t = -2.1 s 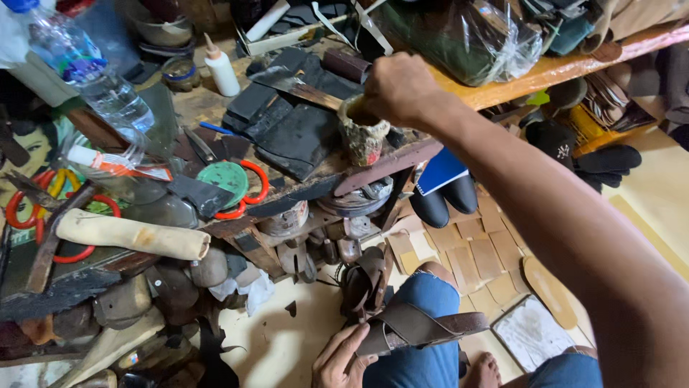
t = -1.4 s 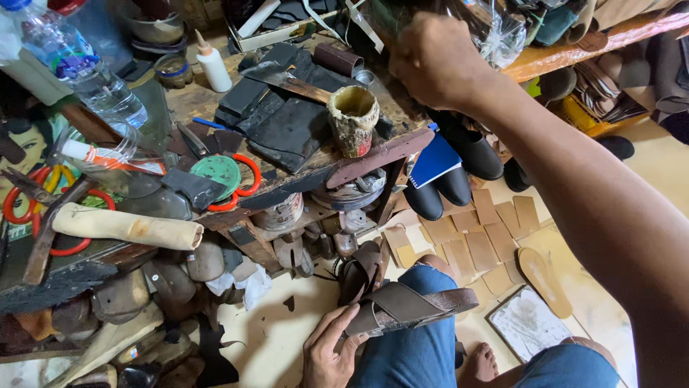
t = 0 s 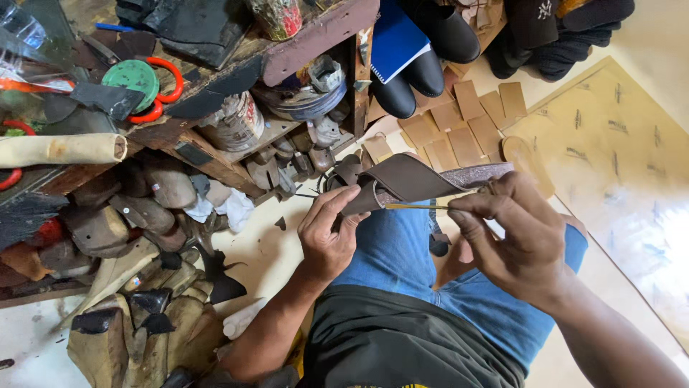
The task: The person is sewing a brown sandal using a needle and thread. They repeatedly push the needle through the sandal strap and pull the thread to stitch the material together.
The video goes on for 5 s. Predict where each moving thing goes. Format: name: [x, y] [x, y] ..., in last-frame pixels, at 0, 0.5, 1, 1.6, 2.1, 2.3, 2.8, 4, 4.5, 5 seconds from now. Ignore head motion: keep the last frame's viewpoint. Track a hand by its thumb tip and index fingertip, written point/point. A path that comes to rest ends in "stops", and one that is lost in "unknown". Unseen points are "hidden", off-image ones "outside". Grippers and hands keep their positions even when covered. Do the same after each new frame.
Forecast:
brown cross-strap sandal: [415, 182] [425, 189] [425, 190] [423, 193] [425, 194] [423, 196] [422, 202] [426, 211] [429, 218] [431, 221]
thin glue applicator stick: [431, 207] [430, 209] [422, 212] [424, 215] [425, 216] [423, 219] [427, 226] [437, 231] [437, 237] [437, 240]
left hand: [363, 205]/[356, 189] [370, 211]/[366, 198] [378, 216]/[372, 201] [365, 220]/[365, 203] [368, 225]/[368, 210] [370, 228]/[372, 211] [376, 231]/[390, 222] [377, 233]/[388, 228] [385, 239]/[390, 229] [385, 241]/[384, 226]
right hand: [459, 209]/[459, 201] [455, 215]/[452, 207] [439, 215]/[431, 204] [452, 232]/[438, 214] [450, 233]/[439, 217] [438, 225]/[431, 212] [441, 225]/[427, 220] [448, 226]/[444, 228] [446, 239]/[431, 234] [465, 244]/[446, 235]

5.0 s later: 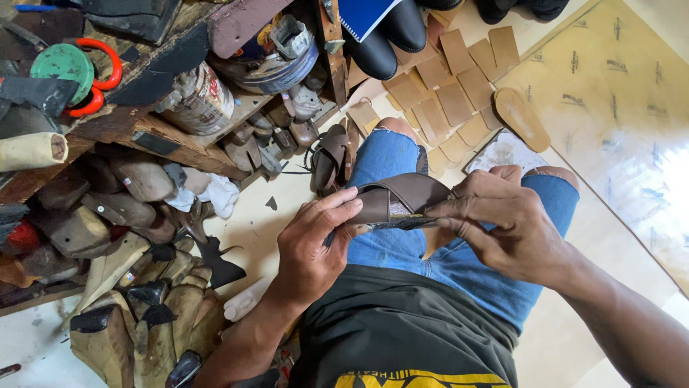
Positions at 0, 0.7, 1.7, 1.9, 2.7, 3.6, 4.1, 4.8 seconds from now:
brown cross-strap sandal: [409, 196] [406, 188] [406, 183] [410, 180] [415, 211] [413, 208] [408, 194] [415, 182]
thin glue applicator stick: [416, 217] [417, 202] [487, 180] [539, 152] [528, 149] [515, 146] [477, 177] [420, 224]
left hand: [363, 222]/[359, 207] [360, 223]/[355, 209] [357, 211]/[347, 196] [362, 208]/[351, 197] [384, 231]/[360, 197] [374, 225]/[348, 192] [350, 219]/[369, 195] [373, 213]/[369, 195]
right hand: [445, 219]/[425, 211] [435, 192]/[430, 203] [519, 182]/[507, 193] [553, 154]/[537, 159] [538, 164]/[526, 173] [530, 162]/[519, 170] [547, 176]/[528, 182] [443, 233]/[435, 229]

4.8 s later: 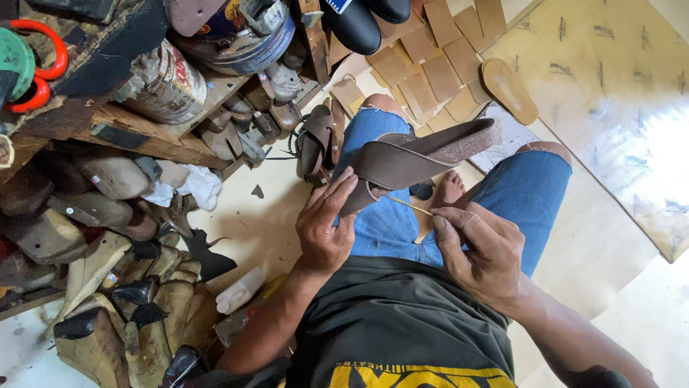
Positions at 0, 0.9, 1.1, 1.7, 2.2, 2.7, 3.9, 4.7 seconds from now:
brown cross-strap sandal: [407, 163] [408, 171] [412, 175] [408, 186] [401, 172] [402, 161] [413, 173] [389, 178]
thin glue applicator stick: [415, 208] [408, 203] [405, 209] [413, 213] [446, 199] [388, 257] [385, 261] [577, 129]
left hand: [364, 198]/[358, 179] [364, 202]/[362, 184] [362, 202]/[369, 188] [368, 209]/[377, 193] [355, 205]/[357, 180] [352, 198]/[353, 173] [351, 213]/[358, 184] [334, 217]/[327, 187]
right hand: [439, 217]/[430, 213] [422, 205]/[418, 205] [422, 208]/[417, 214] [420, 210]/[422, 219] [476, 207]/[469, 210] [414, 251]/[422, 250] [418, 248]/[417, 254] [583, 147]/[574, 144]

